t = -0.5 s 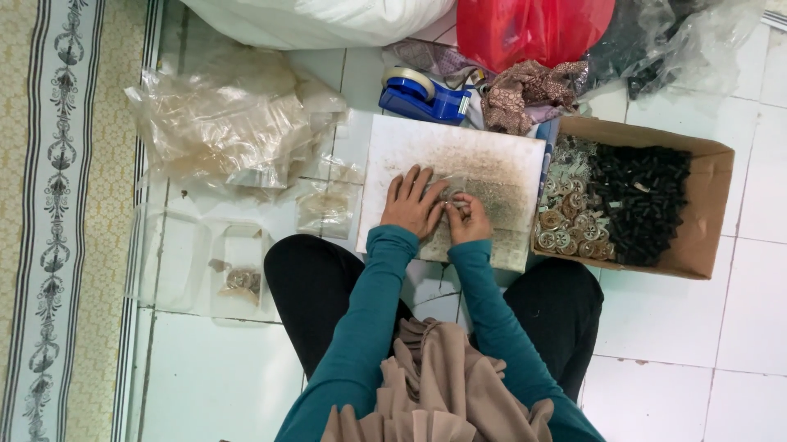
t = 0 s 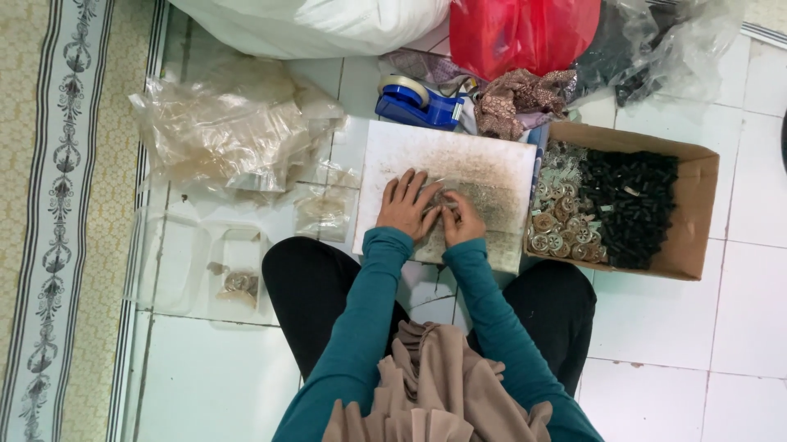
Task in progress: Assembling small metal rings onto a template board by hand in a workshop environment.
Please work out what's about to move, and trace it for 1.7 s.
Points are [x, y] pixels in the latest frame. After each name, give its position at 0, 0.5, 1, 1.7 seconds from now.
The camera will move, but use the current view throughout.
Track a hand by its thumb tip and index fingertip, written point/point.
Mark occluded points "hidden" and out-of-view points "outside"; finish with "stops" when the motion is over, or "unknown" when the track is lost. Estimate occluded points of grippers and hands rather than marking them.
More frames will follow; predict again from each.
small clear plastic packet of metal rings: [440, 205] [432, 208] [399, 228] [271, 263]
left hand: [441, 206]/[440, 185] [432, 211]/[430, 189] [396, 207]/[395, 198] [261, 264]/[250, 257]
right hand: [444, 204]/[445, 191] [441, 213]/[438, 193] [405, 222]/[394, 214] [278, 263]/[267, 250]

